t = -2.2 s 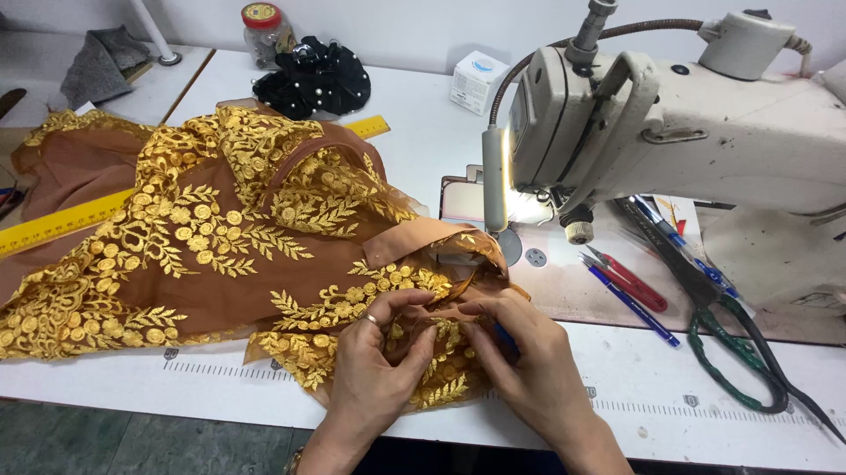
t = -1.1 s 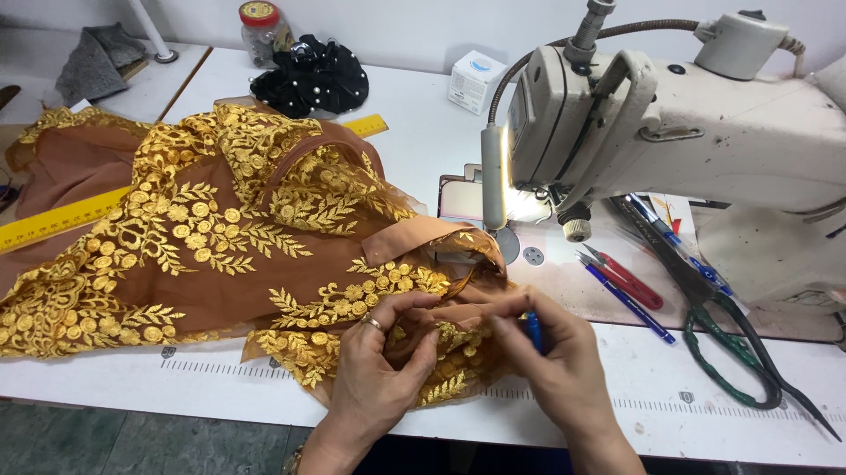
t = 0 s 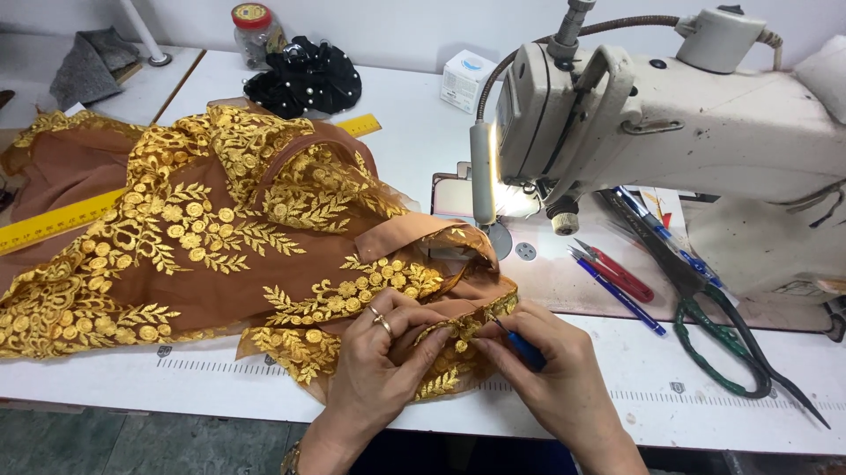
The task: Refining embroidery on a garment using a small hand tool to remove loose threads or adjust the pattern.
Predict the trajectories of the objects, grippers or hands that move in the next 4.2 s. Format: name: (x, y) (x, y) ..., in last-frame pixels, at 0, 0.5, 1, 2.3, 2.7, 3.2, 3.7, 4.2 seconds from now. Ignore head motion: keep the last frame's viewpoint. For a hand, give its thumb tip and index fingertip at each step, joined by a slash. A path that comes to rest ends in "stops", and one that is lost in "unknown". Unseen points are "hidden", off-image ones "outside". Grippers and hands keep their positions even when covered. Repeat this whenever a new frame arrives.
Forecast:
blue seam ripper: (518, 343) (511, 343) (503, 343) (563, 324) (540, 339) (501, 338) (542, 314) (543, 310)
left hand: (446, 331)/(444, 319) (441, 327)/(441, 320) (440, 328)/(441, 322) (434, 324)/(437, 316) (437, 324)/(440, 318) (446, 336)/(454, 317) (417, 336)/(421, 314) (406, 314)/(426, 293)
right hand: (476, 342)/(479, 338) (476, 341)/(492, 350) (470, 337)/(478, 348) (537, 321)/(541, 336) (501, 346)/(505, 341) (468, 330)/(468, 322) (514, 311)/(488, 289) (505, 317)/(504, 312)

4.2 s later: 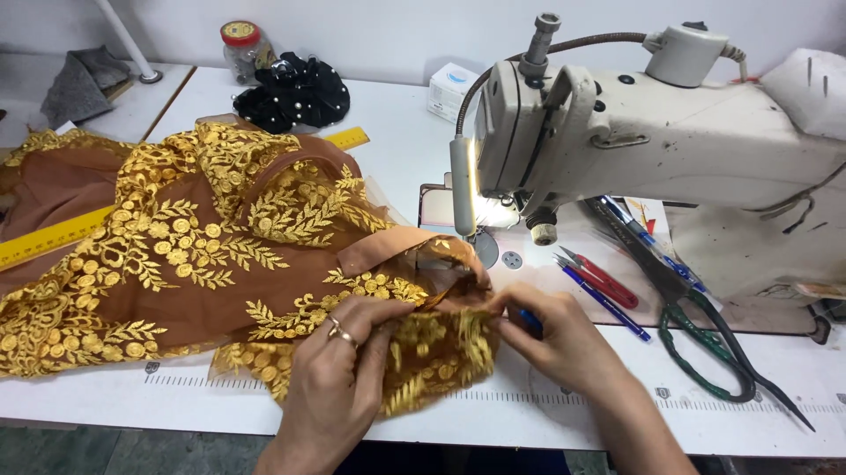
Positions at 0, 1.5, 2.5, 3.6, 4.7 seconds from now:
blue seam ripper: (526, 318) (494, 377) (543, 349) (524, 363) (536, 364)
left hand: (388, 326)/(406, 305) (439, 360)/(427, 375) (431, 361)/(430, 377) (457, 369)/(453, 368) (462, 365)/(450, 363)
right hand: (489, 326)/(488, 321) (465, 376)/(469, 372) (502, 359)/(507, 358) (483, 374)/(487, 366) (501, 368)/(515, 381)

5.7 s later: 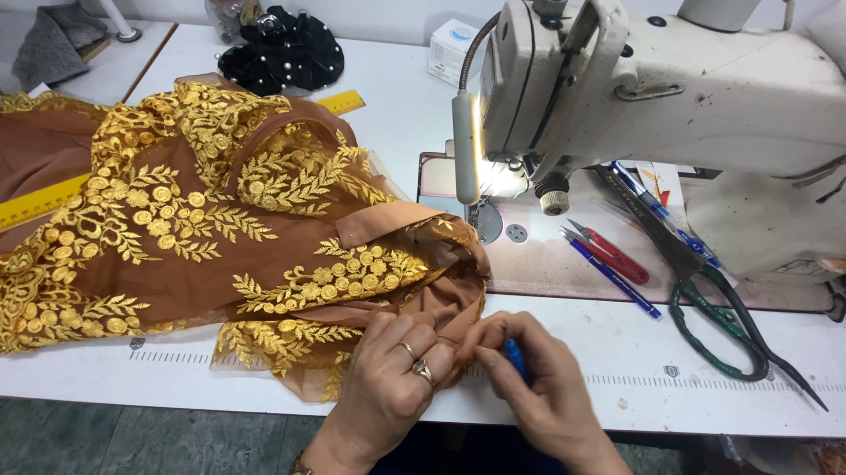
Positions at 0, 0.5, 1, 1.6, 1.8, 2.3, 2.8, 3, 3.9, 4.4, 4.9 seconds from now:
blue seam ripper: (513, 352) (575, 294) (597, 308) (501, 301) (509, 307) (514, 311) (468, 340) (462, 342) (493, 332) (509, 326) (508, 333)
left hand: (463, 347)/(436, 365) (471, 349)/(440, 370) (445, 343)/(432, 357) (416, 357)/(406, 338) (386, 351)/(385, 339) (418, 342)/(420, 325) (408, 333)/(422, 346) stops
right hand: (480, 349)/(485, 358) (551, 297)/(555, 303) (575, 311)/(574, 311) (475, 310)/(460, 304) (475, 318)/(473, 322) (483, 317)/(480, 316) (438, 345)/(437, 335) (434, 347)/(433, 341) (456, 336)/(461, 335) (461, 330)/(466, 329) (467, 341)/(472, 337)

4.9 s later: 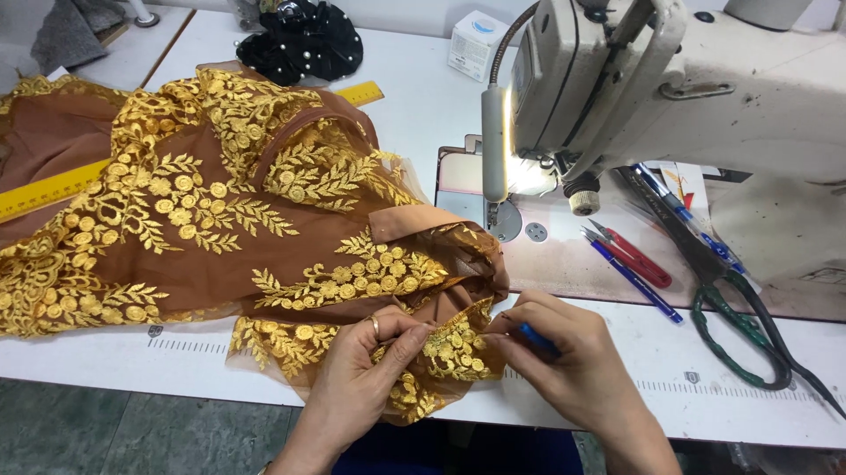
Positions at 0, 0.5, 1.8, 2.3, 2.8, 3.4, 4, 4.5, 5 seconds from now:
brown garment with gold embroidery: (247, 224) (248, 224) (245, 221) (243, 225) (241, 229) (240, 229) (236, 223) (233, 221) (264, 214)
blue seam ripper: (531, 334) (567, 329) (587, 316) (577, 315) (571, 319) (573, 316) (647, 296) (683, 322) (717, 361)
loose thread strands: hidden hidden hidden (538, 326) (530, 329) (531, 324) hidden hidden (642, 371)
left hand: (426, 329)/(436, 345) (430, 333)/(436, 348) (493, 339)/(495, 334) (499, 342)/(499, 330) (496, 338)/(491, 258) (497, 336)/(490, 328) (459, 318)/(454, 327) (472, 319)/(469, 303) (628, 360)/(630, 358)
right hand: (489, 340)/(494, 336) (518, 330)/(529, 337) (554, 311)/(564, 326) (550, 311)/(557, 329) (542, 315)/(549, 332) (547, 315)/(549, 323) (616, 292)/(621, 309) (660, 323)/(663, 341) (667, 345)/(663, 366)

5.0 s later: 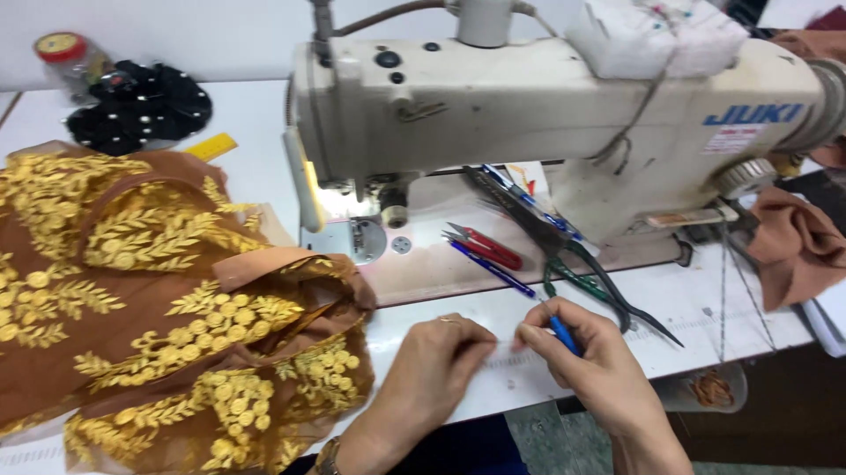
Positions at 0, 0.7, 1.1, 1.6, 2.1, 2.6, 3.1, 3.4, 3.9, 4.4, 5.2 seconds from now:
brown garment with gold embroidery: (79, 293) (79, 293) (79, 293) (79, 293) (79, 293) (79, 293) (79, 293) (79, 293) (186, 276) (170, 279) (149, 291)
blue seam ripper: (560, 330) (548, 340) (532, 347) (545, 358) (590, 371) (785, 390) (836, 390) (601, 381) (462, 361) (447, 357) (444, 352)
loose thread strands: (506, 354) hidden hidden (498, 382) hidden hidden hidden hidden hidden hidden hidden
left hand: (495, 347)/(499, 344) (505, 342)/(515, 323) (483, 318)/(509, 317) (500, 351)/(486, 316) (495, 351)/(490, 318) (485, 338)/(485, 316) (489, 368)/(486, 346) (479, 444)/(481, 423) (292, 373)/(300, 344) (295, 373)/(305, 361) (232, 372)/(272, 368)
right hand: (520, 326)/(522, 345) (504, 360)/(520, 338) (512, 350)/(522, 351) (506, 381)/(515, 358) (565, 376)/(561, 375) (752, 386)/(754, 384) (794, 353)/(789, 401) (567, 368)/(559, 384) (427, 352)/(410, 333) (413, 351)/(408, 354) (408, 347)/(406, 352)

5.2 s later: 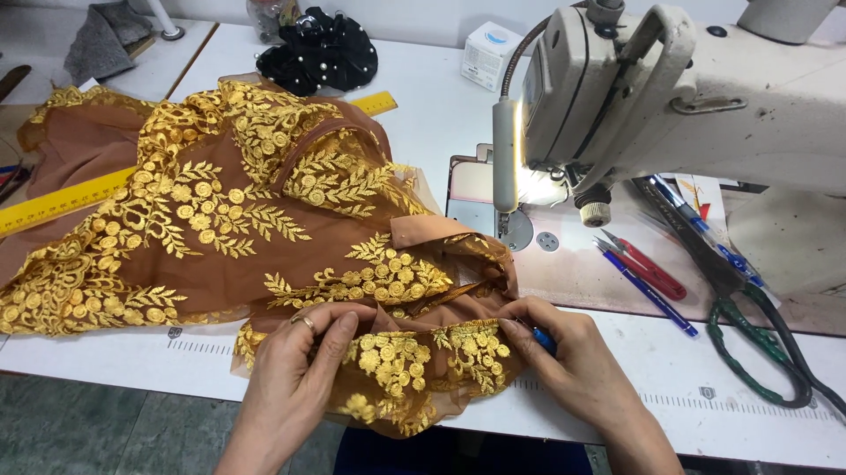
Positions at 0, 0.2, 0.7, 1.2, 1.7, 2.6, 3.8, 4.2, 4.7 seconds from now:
brown garment with gold embroidery: (260, 230) (260, 234) (243, 235) (243, 239) (244, 238) (243, 237) (252, 235) stops
blue seam ripper: (542, 339) (545, 335) (534, 371) (502, 389) (502, 388) (499, 405) (549, 336) (543, 326) (510, 310)
left hand: (351, 315)/(378, 319) (383, 375)/(380, 339) (415, 399)/(415, 380) (403, 381)/(416, 361) (386, 357)/(390, 347) (349, 332)/(351, 319) (418, 350)/(431, 325) (425, 347)/(420, 325) (415, 361)/(410, 360)
right hand: (505, 326)/(500, 331) (509, 323)/(499, 326) (481, 363)/(487, 374) (446, 392)/(452, 393) (453, 387)/(463, 396) (456, 410)/(474, 418) (510, 333)/(508, 341) (506, 325)/(502, 330) (495, 317)/(458, 283)

